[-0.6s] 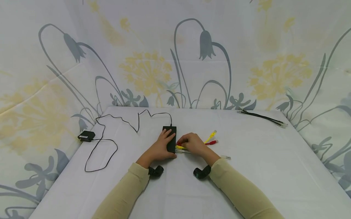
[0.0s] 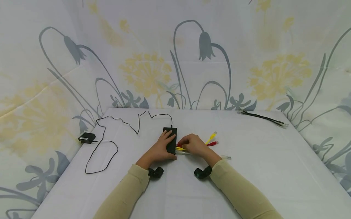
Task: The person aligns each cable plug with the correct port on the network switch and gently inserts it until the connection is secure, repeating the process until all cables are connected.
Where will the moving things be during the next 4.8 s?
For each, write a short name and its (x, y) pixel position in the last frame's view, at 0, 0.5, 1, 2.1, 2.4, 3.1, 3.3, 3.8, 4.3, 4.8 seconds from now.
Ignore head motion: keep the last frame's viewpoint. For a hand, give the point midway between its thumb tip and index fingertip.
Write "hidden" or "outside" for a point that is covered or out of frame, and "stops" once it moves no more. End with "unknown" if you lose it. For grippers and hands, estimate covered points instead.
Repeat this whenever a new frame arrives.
red ethernet cable: (208, 145) (211, 144) (197, 146) stops
right hand: (182, 145) (183, 144) (188, 140) (203, 126) (208, 122) (219, 117) (222, 115) (227, 113) (232, 113) (237, 114)

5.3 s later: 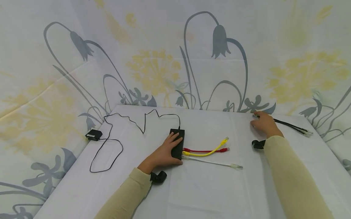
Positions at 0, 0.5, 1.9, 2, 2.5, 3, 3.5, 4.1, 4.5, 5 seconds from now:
black ethernet cable: (284, 123) (284, 124) (285, 132) (285, 132) (282, 133) (278, 129) (266, 128) (257, 129) (252, 129) (247, 130)
right hand: (254, 117) (255, 117) (258, 120) (258, 119) (252, 117) (248, 116) (237, 118) (227, 123) (222, 125) (216, 127)

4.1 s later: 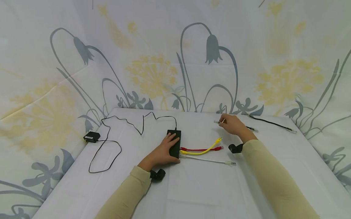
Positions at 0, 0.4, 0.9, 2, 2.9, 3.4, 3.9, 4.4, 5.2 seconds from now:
black ethernet cable: (247, 127) (243, 127) (238, 128) (223, 130) (219, 134) (218, 137) (215, 138) (213, 139) (211, 141)
right hand: (220, 124) (216, 125) (210, 127) (199, 134) (195, 140) (194, 140) (192, 142) (190, 144) (188, 146)

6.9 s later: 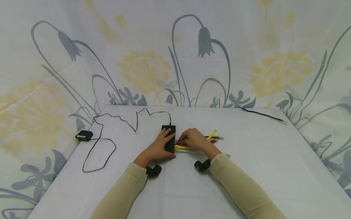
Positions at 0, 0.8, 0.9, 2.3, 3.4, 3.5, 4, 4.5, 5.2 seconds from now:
right hand: (182, 140) (181, 140) (181, 140) (182, 141) (187, 137) (188, 136) (194, 126) (204, 117) (214, 110)

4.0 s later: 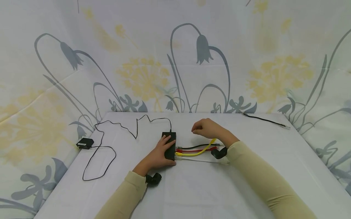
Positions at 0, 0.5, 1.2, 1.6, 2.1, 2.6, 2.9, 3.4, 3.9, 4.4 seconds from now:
right hand: (194, 132) (204, 122) (214, 115) (222, 113) (232, 112) (239, 114) (241, 114) (244, 115) (245, 121) (244, 122)

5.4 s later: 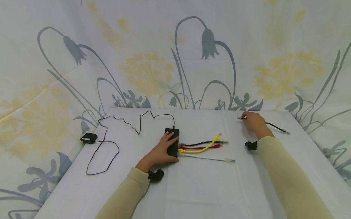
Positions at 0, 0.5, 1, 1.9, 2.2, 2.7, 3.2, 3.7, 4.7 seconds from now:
black ethernet cable: (268, 123) (261, 123) (254, 123) (239, 123) (236, 124) (228, 126) (224, 128) (220, 129) (212, 132)
right hand: (243, 118) (235, 117) (228, 120) (214, 126) (210, 128) (204, 132) (201, 135) (196, 137) (189, 140)

